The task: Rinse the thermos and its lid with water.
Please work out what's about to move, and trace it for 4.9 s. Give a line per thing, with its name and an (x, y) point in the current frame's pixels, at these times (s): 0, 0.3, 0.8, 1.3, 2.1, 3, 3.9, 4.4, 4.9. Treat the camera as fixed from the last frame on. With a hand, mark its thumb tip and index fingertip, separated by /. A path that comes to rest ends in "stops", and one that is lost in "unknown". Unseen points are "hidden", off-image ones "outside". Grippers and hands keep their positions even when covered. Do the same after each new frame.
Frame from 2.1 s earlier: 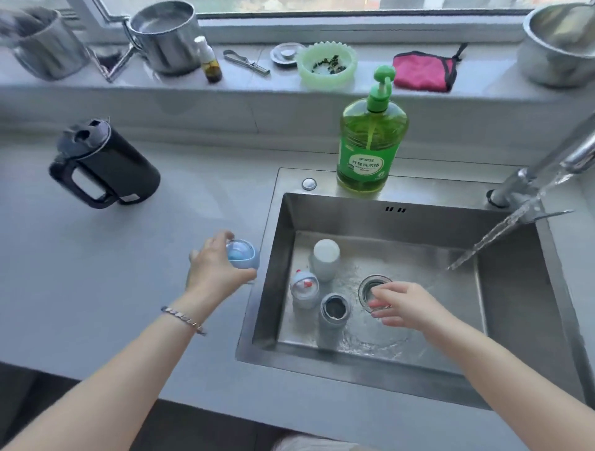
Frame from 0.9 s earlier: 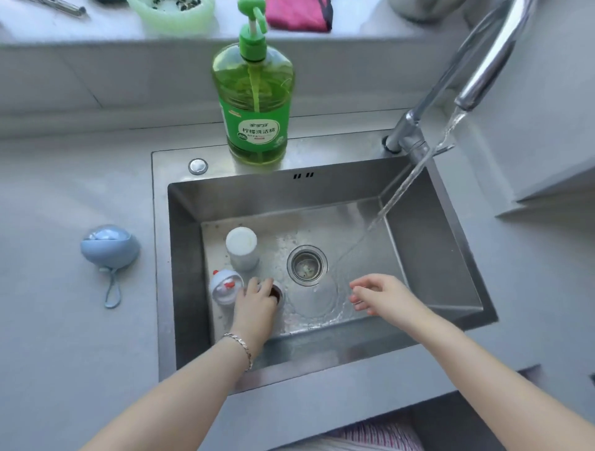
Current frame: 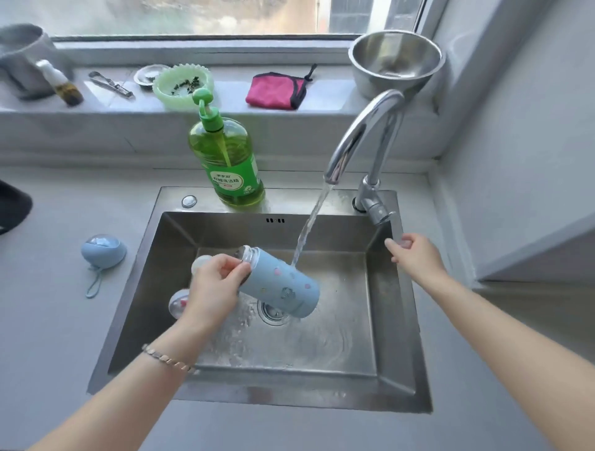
blue patterned thermos: (279, 283) (294, 261) (313, 251) (335, 262) (290, 234) (334, 251) (327, 263) (367, 302) (317, 268)
left hand: (247, 261)/(247, 268) (264, 252)/(265, 259) (278, 249)/(281, 254) (303, 238)/(306, 264) (261, 246)/(268, 256) (323, 242)/(321, 217) (236, 287)/(241, 282) (250, 300)/(253, 294) (241, 299)/(244, 293)
right hand: (385, 239)/(396, 237) (378, 207)/(383, 215) (387, 211)/(393, 225) (364, 256)/(364, 254) (321, 200)/(320, 220) (313, 276)/(324, 229) (313, 278)/(333, 240) (351, 317)/(367, 295) (307, 277)/(325, 240)

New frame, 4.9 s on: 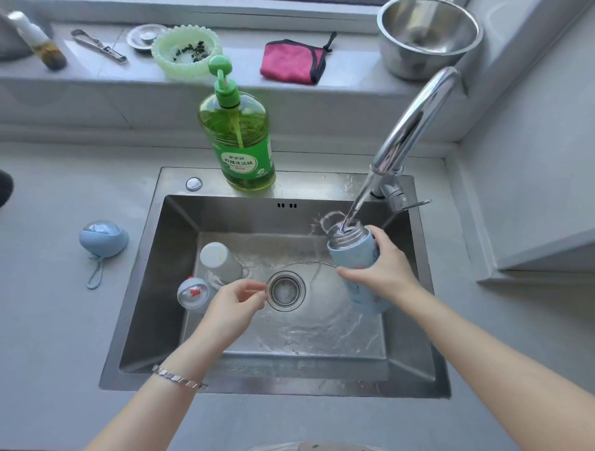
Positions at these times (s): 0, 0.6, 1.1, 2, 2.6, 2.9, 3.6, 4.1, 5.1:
blue patterned thermos: (360, 265) (352, 255) (352, 248) (358, 281) (365, 284) (377, 289) (357, 240) (353, 252) (419, 324)
left hand: (265, 292)/(270, 288) (305, 255)/(302, 242) (358, 231)/(348, 222) (287, 236)/(304, 246) (262, 279)/(276, 287) (302, 288)/(295, 285) (345, 238)/(326, 205) (265, 275)/(268, 264) (272, 322)/(276, 319)
right hand: (336, 270)/(354, 231) (332, 265)/(356, 225) (335, 265)/(353, 218) (391, 249)/(394, 246) (363, 273)/(370, 241) (401, 262)/(410, 245) (337, 258)/(363, 220) (333, 264)/(359, 229) (407, 342)/(411, 311)

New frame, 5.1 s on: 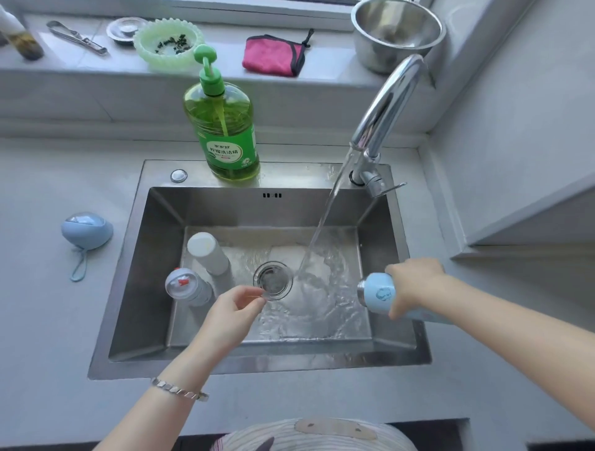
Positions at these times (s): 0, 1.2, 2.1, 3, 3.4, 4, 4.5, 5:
blue patterned thermos: (400, 297) (23, 259) stops
white lid with red loop: (181, 283) (181, 283) (185, 282) (302, 222) (332, 209) (327, 219) (306, 208) (316, 213)
left hand: (263, 298)/(267, 294) (19, 271)/(0, 268) (192, 290)/(182, 263) (312, 242)/(301, 203) (337, 233)/(333, 189) (341, 241)/(331, 194) (322, 227)/(314, 186) (325, 230)/(321, 193)
right hand: (389, 311)/(392, 283) (200, 303)/(197, 289) (254, 307)/(251, 299) (301, 243)/(309, 202) (329, 225)/(339, 192) (345, 203)/(334, 199) (317, 187)/(312, 194) (332, 181)/(329, 200)

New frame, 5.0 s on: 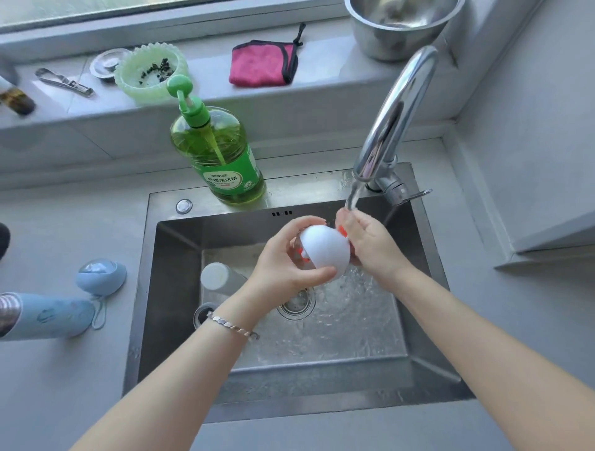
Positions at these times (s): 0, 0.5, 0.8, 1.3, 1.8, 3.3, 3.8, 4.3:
white lid with red loop: (324, 249) (338, 243) (351, 239) (328, 232) (347, 229) (298, 305) (159, 376) (78, 363)
left hand: (336, 272)/(327, 226) (324, 210)/(336, 225) (335, 210)/(359, 239) (305, 211)/(332, 233) (326, 200)/(336, 232) (313, 321)/(290, 283) (175, 391)/(154, 349) (101, 365)/(76, 341)
right hand: (339, 209)/(337, 233) (352, 231)/(339, 227) (370, 232)/(363, 228) (346, 213)/(344, 216) (373, 213)/(368, 230) (306, 332)/(300, 274) (281, 354)/(271, 347) (227, 360)/(216, 358)

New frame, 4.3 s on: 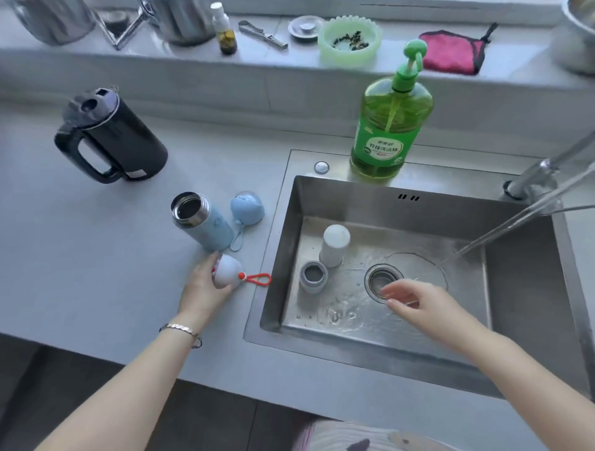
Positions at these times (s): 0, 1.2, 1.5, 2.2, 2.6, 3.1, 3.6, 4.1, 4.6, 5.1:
white patterned thermos: (313, 277) (345, 274) (451, 256) (559, 232) (512, 224) (494, 221) (519, 218) (543, 216) (553, 224) (511, 231)
left hand: (243, 279)/(222, 254) (345, 268)/(345, 276) (435, 247)/(440, 242) (534, 222)/(543, 209) (473, 215)/(474, 211) (471, 220)/(481, 206) (482, 214)/(492, 227) (517, 202)/(507, 196) (583, 222)/(551, 185) (434, 237)/(434, 237)
right hand: (384, 302)/(377, 296) (434, 309)/(426, 301) (490, 267)/(482, 257) outside/(585, 224) (563, 194)/(537, 205) (530, 196)/(505, 218) (537, 219)/(559, 198) (571, 194)/(550, 209) (536, 250)/(559, 194) (492, 245)/(512, 219)

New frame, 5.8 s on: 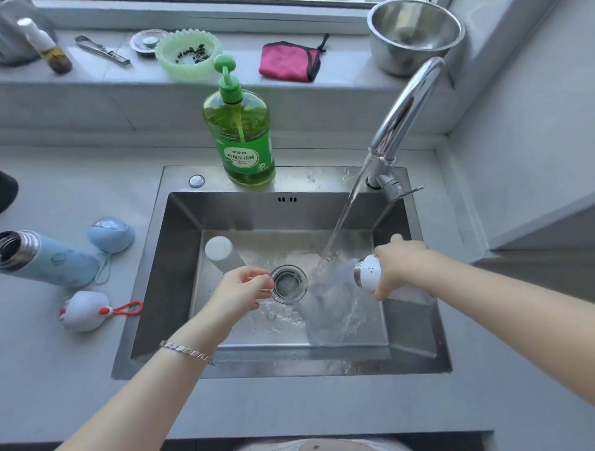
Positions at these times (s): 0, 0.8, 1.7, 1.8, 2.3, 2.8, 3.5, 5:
white patterned thermos: (390, 278) (349, 230) (353, 264) (366, 269) (378, 275) (362, 270) (344, 252) (382, 300)
left hand: (266, 278)/(274, 276) (252, 275)/(260, 273) (352, 242)/(345, 235) (352, 244)/(349, 238) (312, 237)/(329, 248) (287, 266)/(291, 271) (358, 252)/(330, 211) (233, 314)/(240, 308)
right hand: (374, 295)/(383, 265) (330, 241)/(355, 209) (341, 288)/(353, 224) (381, 255)/(384, 233) (404, 239)/(404, 230) (356, 262)/(356, 235) (330, 287)/(339, 237) (389, 315)/(380, 279)

